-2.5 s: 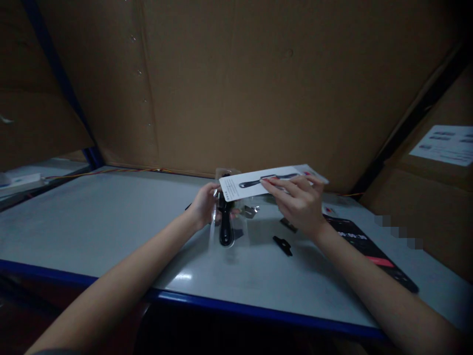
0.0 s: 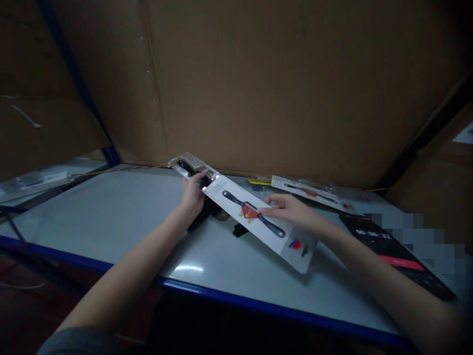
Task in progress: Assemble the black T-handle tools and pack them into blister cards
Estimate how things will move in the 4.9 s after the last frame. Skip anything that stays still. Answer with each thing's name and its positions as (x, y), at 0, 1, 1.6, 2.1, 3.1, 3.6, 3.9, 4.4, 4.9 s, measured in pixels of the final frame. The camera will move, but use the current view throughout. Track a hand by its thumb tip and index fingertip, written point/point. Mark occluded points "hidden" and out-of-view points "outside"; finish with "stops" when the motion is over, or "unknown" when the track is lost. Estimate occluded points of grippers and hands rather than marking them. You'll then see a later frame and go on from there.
white and yellow backing card: (257, 221) (250, 214) (253, 173) (278, 176) (224, 177) stops
black two-handled tool: hidden hidden hidden (276, 172) (224, 174) stops
clear plastic blister shell: hidden (251, 218) (253, 177) (276, 171) (224, 173) stops
black two-handled tool: hidden (197, 206) (197, 206) (197, 206) (197, 206) (197, 206) (194, 207) (196, 186) (221, 203)
right hand: (260, 212)/(264, 212) (252, 202)/(254, 220) (284, 182)/(276, 176) (300, 175)/(288, 169) (251, 180)/(236, 172) (257, 176)/(245, 172) (268, 185)/(257, 182) (255, 210)/(260, 202) (257, 220)/(257, 204)

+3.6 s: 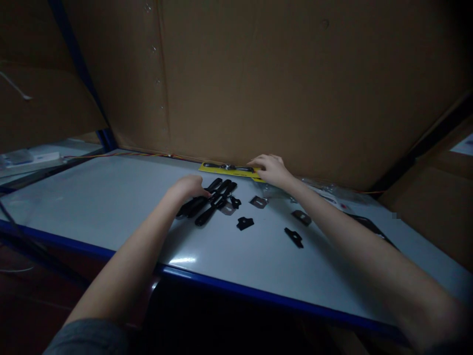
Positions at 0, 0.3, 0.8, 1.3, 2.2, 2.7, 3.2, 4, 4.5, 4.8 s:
black two-handled tool: (198, 198) (197, 197) (201, 176) (228, 194) (253, 205) (246, 199) (244, 199) (243, 201) (253, 208) (253, 208)
slotted metal blade: (259, 202) (259, 202) (257, 200) (259, 206) (255, 199) (244, 194) (242, 194) (242, 200) hidden hidden
black clamp plate: (294, 237) (294, 237) (294, 237) (294, 237) (294, 237) (294, 237) (294, 237) (290, 231) (253, 208) (251, 207)
left hand: (212, 196)/(202, 189) (210, 199)/(199, 196) (209, 168)/(206, 172) (237, 181)/(236, 187) (252, 194)/(258, 201) (251, 197)/(250, 190) (249, 201)/(247, 193) (243, 192)/(246, 193) (249, 200)/(256, 203) (249, 200)/(257, 202)
right hand: (260, 171)/(248, 166) (271, 180)/(260, 176) (255, 204)/(261, 197) (258, 214)/(258, 199) (251, 200)/(258, 196) (274, 189)/(277, 190) (290, 214)/(298, 207) (293, 241)/(298, 234) (253, 205)/(252, 197) (250, 205)/(252, 195)

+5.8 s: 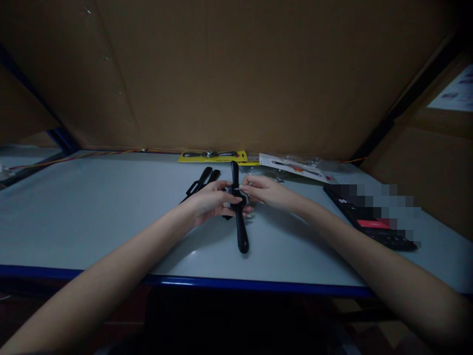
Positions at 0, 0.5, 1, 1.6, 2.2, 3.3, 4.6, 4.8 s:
small silver thumb screw: hidden hidden (254, 185) (251, 177) (234, 187) (238, 191) hidden hidden
left hand: (243, 202)/(244, 188) (240, 197)/(240, 188) (236, 196)/(235, 186) (238, 202)/(236, 189) (238, 202)/(236, 186) (230, 188)/(241, 189) (238, 204)/(237, 187) (239, 205)/(238, 189)
right hand: (239, 189)/(248, 195) (241, 185)/(248, 193) (259, 185)/(258, 180) (252, 177)/(250, 180) (243, 194)/(231, 192) (244, 193)/(240, 195) (234, 192)/(238, 189) (234, 192)/(244, 193)

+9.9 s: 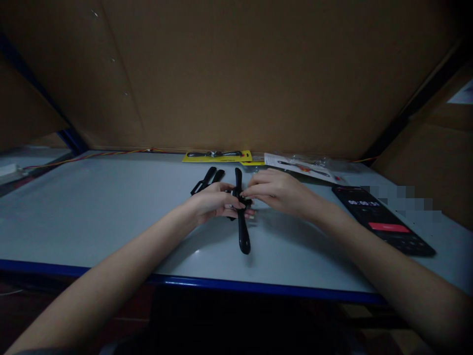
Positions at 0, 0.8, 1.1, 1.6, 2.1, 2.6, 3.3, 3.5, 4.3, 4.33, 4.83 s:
black two-handled tool: (241, 202) (240, 201) (242, 202) (238, 198) (238, 197) (239, 197) (238, 197) (239, 198) (237, 197) (237, 196) (228, 196)
black clamp plate: (245, 202) (244, 201) (246, 202) (242, 197) (243, 195) (243, 195) (242, 196) (242, 197) (240, 196) (240, 194) (234, 194)
left hand: (245, 208)/(246, 191) (246, 206)/(245, 190) (247, 208)/(246, 191) (245, 203)/(243, 187) (244, 201)/(245, 187) (244, 202)/(244, 188) (243, 202)/(242, 187) (243, 202)/(241, 186) (245, 200)/(240, 184) (245, 199)/(240, 184) (246, 187)/(240, 184)
right hand: (251, 194)/(243, 201) (248, 197)/(240, 196) (244, 198)/(248, 197) (245, 193)/(252, 196) (249, 182)/(253, 196) (249, 183)/(252, 199) (248, 184)/(251, 197) (246, 187)/(251, 202) (244, 191)/(251, 192) (245, 188)/(252, 190) (298, 143)/(301, 148)

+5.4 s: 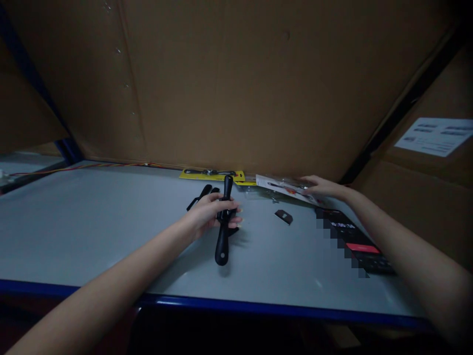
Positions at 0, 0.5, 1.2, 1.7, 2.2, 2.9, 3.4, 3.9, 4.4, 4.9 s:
black two-handled tool: (225, 214) (225, 212) (230, 206) (229, 201) (233, 208) (250, 233) (231, 186) (241, 211) (226, 202) (215, 205)
black clamp plate: (231, 213) (230, 211) hidden hidden (237, 205) (253, 232) hidden hidden hidden hidden
small silver thumb screw: hidden (236, 208) hidden hidden hidden (255, 237) hidden hidden hidden hidden
clear plastic blister shell: (297, 183) (295, 174) (233, 208) (230, 204) (240, 182) (244, 249) (234, 168) (247, 218) (230, 201) (218, 209)
left hand: (241, 204)/(234, 200) (239, 204)/(234, 199) (221, 183)/(230, 189) (227, 192)/(230, 191) (210, 173)/(238, 195) (248, 238)/(260, 218) (241, 204)/(232, 180) (231, 201)/(232, 177) (237, 198)/(237, 193) (223, 196)/(224, 197)
right hand: (303, 190)/(297, 180) (297, 178)/(296, 167) (229, 193)/(234, 186) (232, 193)/(235, 184) (255, 185)/(251, 159) (267, 234)/(239, 210) (268, 170)/(246, 176) (247, 221)/(233, 197) (226, 208)/(221, 188) (279, 190)/(273, 173)

